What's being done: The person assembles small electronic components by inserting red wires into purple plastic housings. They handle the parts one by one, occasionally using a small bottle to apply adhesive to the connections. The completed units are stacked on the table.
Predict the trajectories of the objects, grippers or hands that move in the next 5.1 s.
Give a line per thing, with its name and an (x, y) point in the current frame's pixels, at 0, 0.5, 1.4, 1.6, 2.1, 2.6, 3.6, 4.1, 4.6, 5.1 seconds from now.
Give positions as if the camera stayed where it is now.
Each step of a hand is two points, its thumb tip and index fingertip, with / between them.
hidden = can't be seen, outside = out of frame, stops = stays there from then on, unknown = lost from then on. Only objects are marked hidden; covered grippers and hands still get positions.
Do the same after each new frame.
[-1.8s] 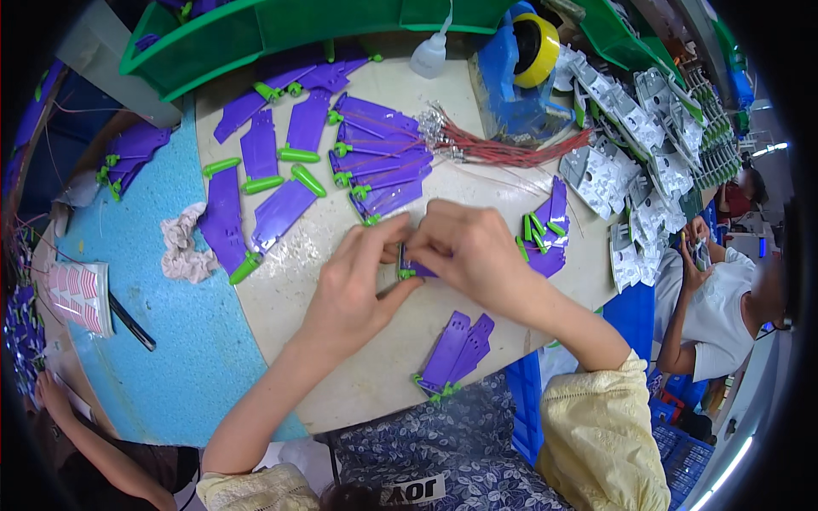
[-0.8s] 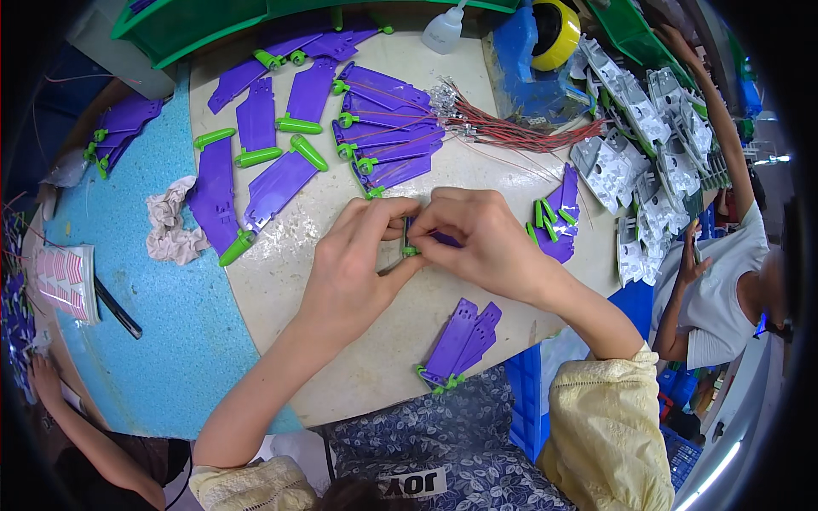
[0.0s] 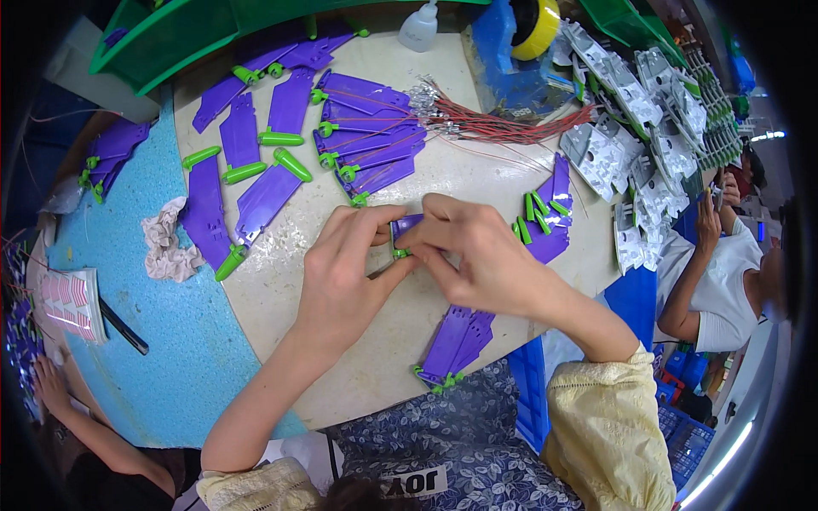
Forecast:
purple plastic housing with green tip: (409, 230) (422, 214) (421, 212) (415, 211) (394, 175) stops
purple plastic housing with green tip: (445, 342) (445, 342) (445, 342) (445, 342) (451, 332) (414, 239) (421, 243) (415, 226) (427, 220) (417, 223)
thin red wire with LED: hidden (438, 215) (488, 172) (480, 171) (468, 165) stops
thin red wire with LED: hidden hidden hidden hidden hidden (423, 252) (415, 262) (426, 227) (481, 189) (467, 189)
left hand: (410, 261)/(399, 214) (411, 272)/(393, 251) (414, 263)/(417, 199) (408, 266)/(404, 239) (451, 364)/(457, 325) (395, 276)/(406, 222) (412, 275)/(404, 222) (411, 275)/(395, 256) (412, 276)/(397, 259) (414, 270)/(416, 199)
right hand: (419, 251)/(405, 244) (444, 198)/(454, 192) (437, 254)/(422, 242) (442, 231)/(429, 214) (443, 72)/(451, 69) (450, 269)/(450, 259) (421, 261)/(410, 257) (429, 223)/(434, 223) (544, 73)/(540, 86) (487, 209)/(478, 208)

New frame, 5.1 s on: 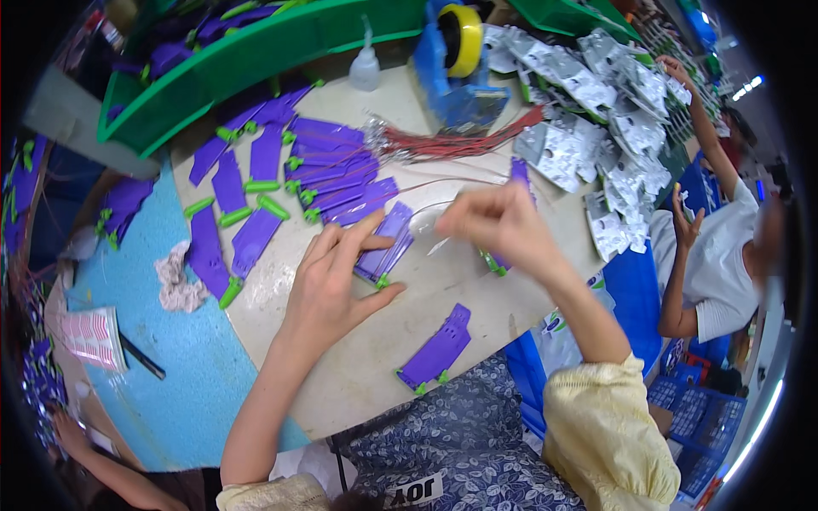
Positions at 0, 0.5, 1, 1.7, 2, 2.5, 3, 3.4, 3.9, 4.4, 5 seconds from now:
purple plastic housing with green tip: (386, 243) (385, 244) (379, 212) stops
purple plastic housing with green tip: (436, 350) (436, 350) (436, 350) (374, 290) (373, 265) (394, 263) (394, 255) (389, 256) (392, 254) (393, 253) (396, 245)
thin red wire with LED: hidden hidden hidden (529, 274) (482, 276) (386, 279) (392, 271) (398, 259) (403, 257) (400, 255) (436, 188)
left hand: (394, 286)/(383, 222) (385, 283)/(387, 249) (392, 354)/(411, 335) (376, 309)/(365, 279) (386, 288)/(366, 249) (399, 291)/(377, 249) (400, 294)/(379, 258) (399, 299)/(375, 285) (401, 295)/(375, 284) (398, 295)/(370, 284) (399, 295)/(396, 252)
right hand: (447, 222)/(441, 222) (423, 184)/(417, 176) (379, 104)/(393, 103) (394, 289)/(394, 272) (382, 279)/(378, 270) (399, 283)/(393, 274) (402, 265)/(398, 263) (402, 253)/(411, 247) (407, 242)/(414, 236) (410, 245)/(416, 239) (498, 80)/(511, 90)

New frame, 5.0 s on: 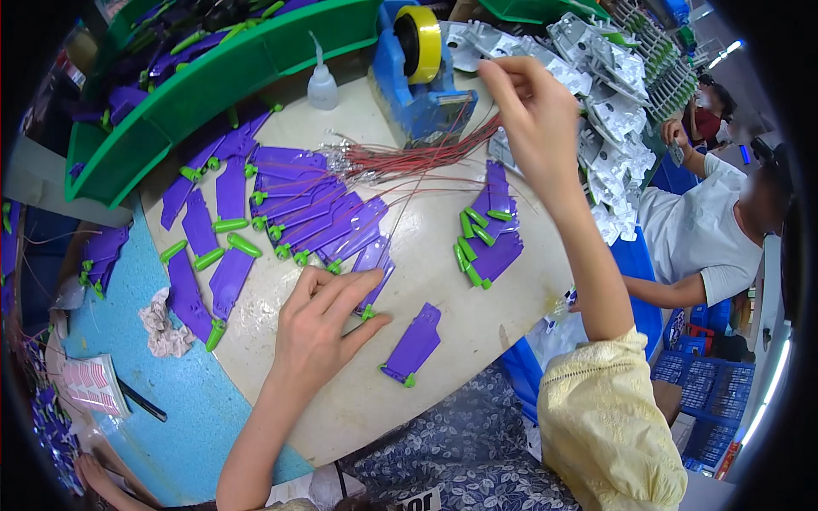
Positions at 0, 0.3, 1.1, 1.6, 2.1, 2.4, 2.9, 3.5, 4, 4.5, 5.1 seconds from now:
purple plastic housing with green tip: (371, 271) (374, 271) (370, 273) (360, 290) (361, 274) (327, 261) (321, 255) stops
purple plastic housing with green tip: (413, 344) (413, 344) (413, 344) (413, 344) (413, 344) (413, 344) (371, 284) (376, 294) (370, 290) (373, 291) (375, 275)
thin red wire with LED: (404, 208) (409, 207) (392, 236) (388, 234) (385, 231) (383, 230) (377, 219) (377, 219) (377, 219) (377, 219) hidden
thin red wire with LED: hidden hidden hidden hidden hidden hidden (364, 286) (364, 296) (369, 304) (376, 309) (386, 272)
left hand: (381, 319)/(372, 278) (384, 317)/(372, 257) (377, 316)/(364, 287) (382, 315)/(343, 258) (358, 299)/(342, 275) (323, 276)/(313, 261) (369, 322)/(358, 286) (372, 319)/(348, 277) (373, 318)/(347, 280) (378, 320)/(351, 283) (378, 322)/(358, 312)
right hand: (459, 83)/(476, 90) (459, 109)/(461, 126) (391, 299)/(375, 282) (379, 272)/(386, 270) (382, 216)/(374, 206) (364, 153)/(367, 145) (382, 289)/(384, 274) (375, 295)/(371, 285) (377, 309)/(369, 300) (388, 312)/(371, 303) (399, 263)/(401, 257)

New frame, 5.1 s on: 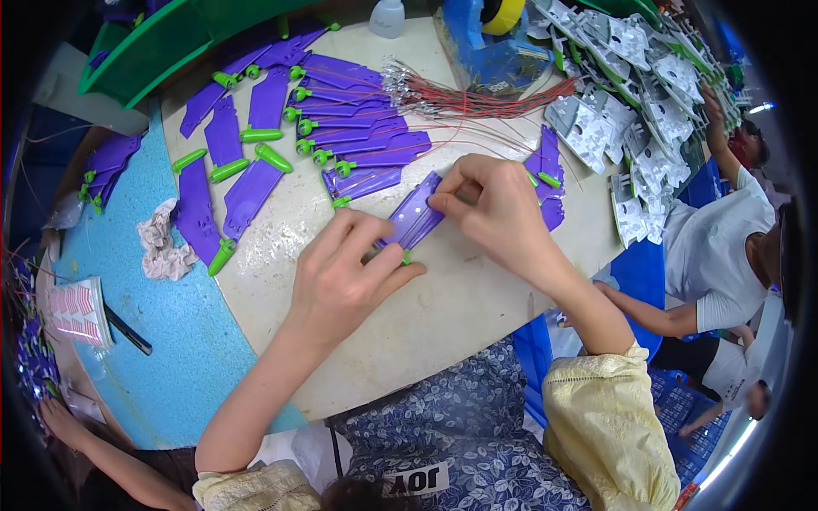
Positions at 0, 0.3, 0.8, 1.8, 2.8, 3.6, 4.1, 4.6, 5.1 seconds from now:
purple plastic housing with green tip: (414, 215) (421, 210) (417, 216) (392, 242) hidden (380, 194) (379, 191) (351, 136) (351, 136)
purple plastic housing with green tip: hidden hidden hidden hidden hidden (395, 216) (395, 216) (381, 192) (378, 196)
bunch of wired purple housings: (343, 97) (343, 97) (343, 97) (343, 97) (415, 294) (440, 284) stops
small white glue bottle: (387, 17) (387, 17) (387, 17) (387, 17) (363, 120) (480, 204) (495, 215) (512, 201) (496, 217)
thin red wire with LED: (424, 215) (470, 167) (469, 166) hidden hidden (449, 174) (451, 178) (422, 154) (422, 154)
left hand: (407, 267)/(390, 251) (413, 271)/(392, 255) (416, 270)/(405, 219) (410, 266)/(393, 201) (405, 263)/(351, 204) (367, 223)/(338, 144) (363, 220)/(333, 143) (364, 231)/(357, 227) (364, 231)/(347, 200)
right hand: (440, 207)/(444, 201) (538, 51)/(539, 55) (510, 126)/(518, 144) (415, 240)/(426, 251) (346, 165)/(363, 139) (453, 207)/(465, 194) (474, 220)/(485, 210) (494, 201)/(495, 195) (468, 218)/(477, 207)

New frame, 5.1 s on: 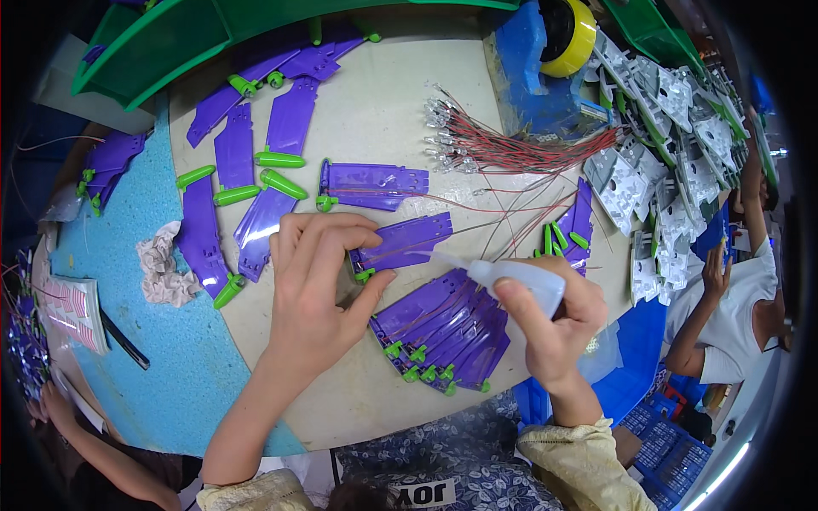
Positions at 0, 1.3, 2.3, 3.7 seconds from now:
purple plastic housing with green tip: (401, 244) (389, 200) stops
purple plastic housing with green tip: (435, 319) (402, 283) stops
small white glue bottle: (524, 286) (509, 295) (403, 75) (424, 66)
crumpled white tissue: (165, 267) (165, 267) (157, 305) (138, 274)
left hand: (381, 274)/(367, 245) (376, 311)/(359, 305) (189, 324)/(147, 302) (408, 360)/(403, 334)
right hand: (495, 283)/(504, 270) (489, 290)/(501, 280) (429, 90)/(457, 44) (384, 92)/(401, 42)

